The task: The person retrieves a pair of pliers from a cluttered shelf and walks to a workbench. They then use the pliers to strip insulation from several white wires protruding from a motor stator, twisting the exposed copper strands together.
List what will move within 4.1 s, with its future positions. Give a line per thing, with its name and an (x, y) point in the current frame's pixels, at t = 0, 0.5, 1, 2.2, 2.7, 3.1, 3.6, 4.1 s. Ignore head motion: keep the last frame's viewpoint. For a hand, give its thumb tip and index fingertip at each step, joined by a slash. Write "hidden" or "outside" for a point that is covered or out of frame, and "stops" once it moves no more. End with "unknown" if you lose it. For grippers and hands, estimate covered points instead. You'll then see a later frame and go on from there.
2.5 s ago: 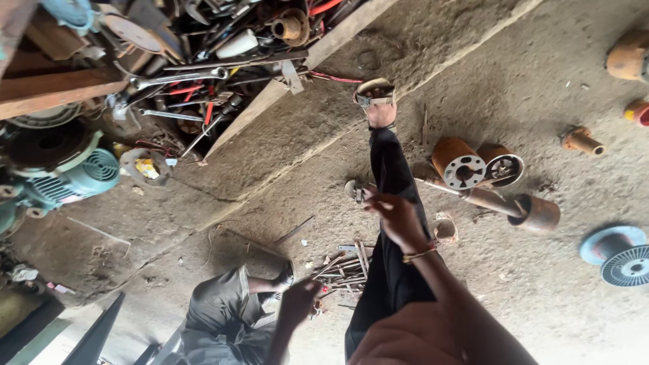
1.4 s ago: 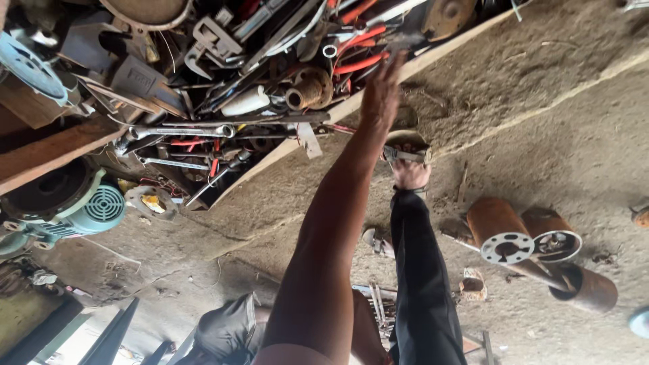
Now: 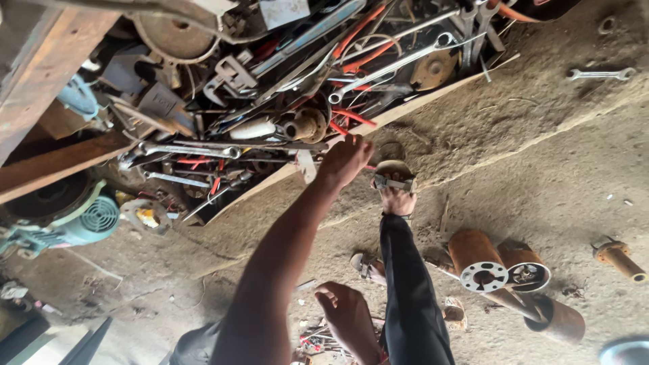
left hand: (364, 151)/(366, 124) outside outside (377, 325)/(380, 333) outside outside outside outside

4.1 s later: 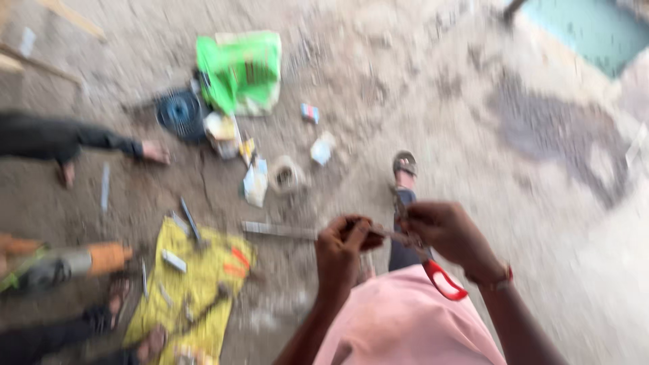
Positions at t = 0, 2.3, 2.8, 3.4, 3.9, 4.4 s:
red-handled scissors: (426, 259) hidden hidden hidden outside outside

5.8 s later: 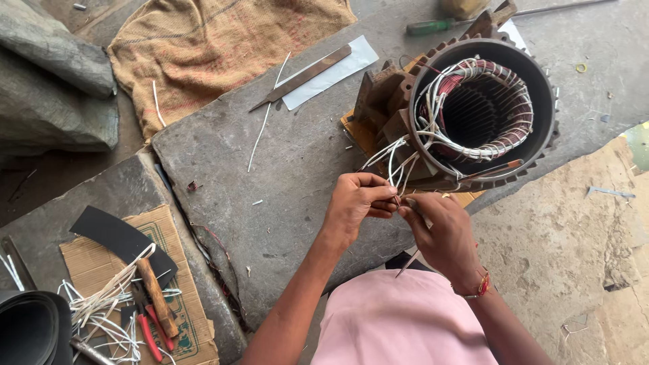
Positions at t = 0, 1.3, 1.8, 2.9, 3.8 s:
red-handled scissors: (418, 253) (430, 260) (431, 256) (417, 227) (441, 231)
white stator lead wires: (391, 165) (407, 167) (409, 167) (415, 156) (417, 156)
left hand: (394, 187)/(394, 189) (402, 192)/(400, 196) (402, 184)/(400, 192) (402, 169)/(404, 170) (405, 165)/(406, 172)
right hand: (401, 209)/(406, 203) (409, 207)/(403, 214) (414, 201)/(417, 208) (415, 189)/(410, 166) (413, 185)/(417, 175)

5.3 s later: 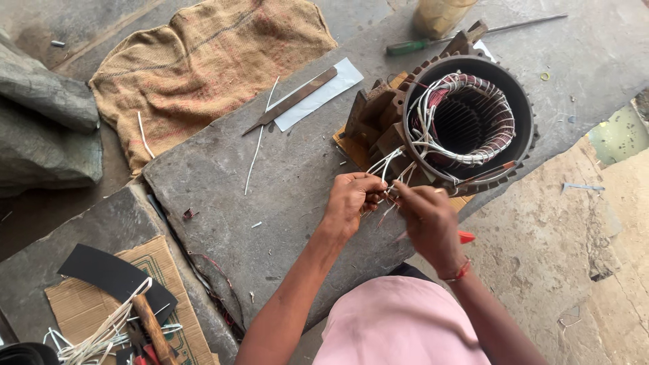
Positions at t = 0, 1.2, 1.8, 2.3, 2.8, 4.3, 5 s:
red-handled scissors: (446, 233) (471, 252) (461, 252) (442, 265) (468, 254) (492, 222) (486, 214)
white stator lead wires: (390, 171) (395, 174) (398, 171) (399, 172) (399, 170) (406, 173) (406, 169)
left hand: (382, 181)/(384, 186) (388, 188)/(389, 189) (392, 186)/(395, 188) (395, 187)/(398, 188) (399, 184)/(400, 187) stops
right hand: (399, 200)/(396, 183) (411, 234)/(411, 231) (404, 203)/(406, 193) (421, 210)/(423, 206) (411, 201)/(414, 193) (414, 212)/(419, 214) (413, 204)/(417, 202)

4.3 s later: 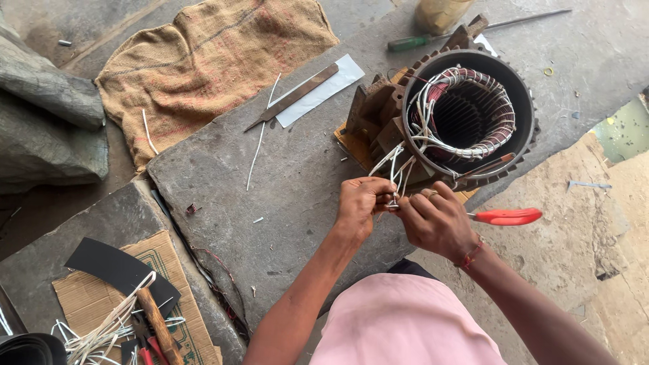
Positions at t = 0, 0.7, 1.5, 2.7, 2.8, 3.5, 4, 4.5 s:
red-handled scissors: (477, 216) (471, 208) (467, 219) (471, 229) (476, 225) (491, 247) (500, 193) (501, 217)
right hand: (401, 206)/(406, 209) (400, 199)/(404, 196) (400, 202)/(404, 192) (410, 205)/(412, 195) (407, 203)/(410, 198) (410, 230)/(419, 230) (419, 204)/(416, 193) (408, 235)/(416, 226)

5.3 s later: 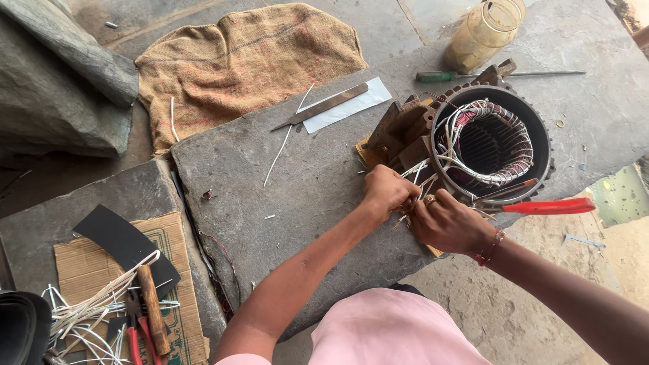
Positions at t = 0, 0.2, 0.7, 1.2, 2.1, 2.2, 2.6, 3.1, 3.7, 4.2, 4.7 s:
red-handled scissors: (512, 208) (522, 215) (512, 215) (503, 205) (513, 205) (512, 205) (498, 223) (499, 213) (514, 228) (505, 213) (502, 240)
left hand: (417, 192)/(412, 194) (418, 194)/(413, 196) (412, 189)/(406, 191) (411, 190)/(409, 192) (422, 187)/(416, 188) (421, 186)/(416, 188) (409, 180)/(404, 184) (408, 183)/(408, 188) (409, 181)/(407, 189) (410, 186)/(407, 191) (405, 178)/(405, 185)
right hand: (419, 212)/(418, 207) (424, 221)/(424, 218) (431, 213)/(435, 202) (430, 205)/(428, 195) (426, 202)/(433, 204) (427, 202)/(432, 204) (409, 234)/(412, 234) (420, 206)/(427, 202) (420, 234)/(425, 235) (426, 207)/(428, 205) (412, 241)/(413, 239)

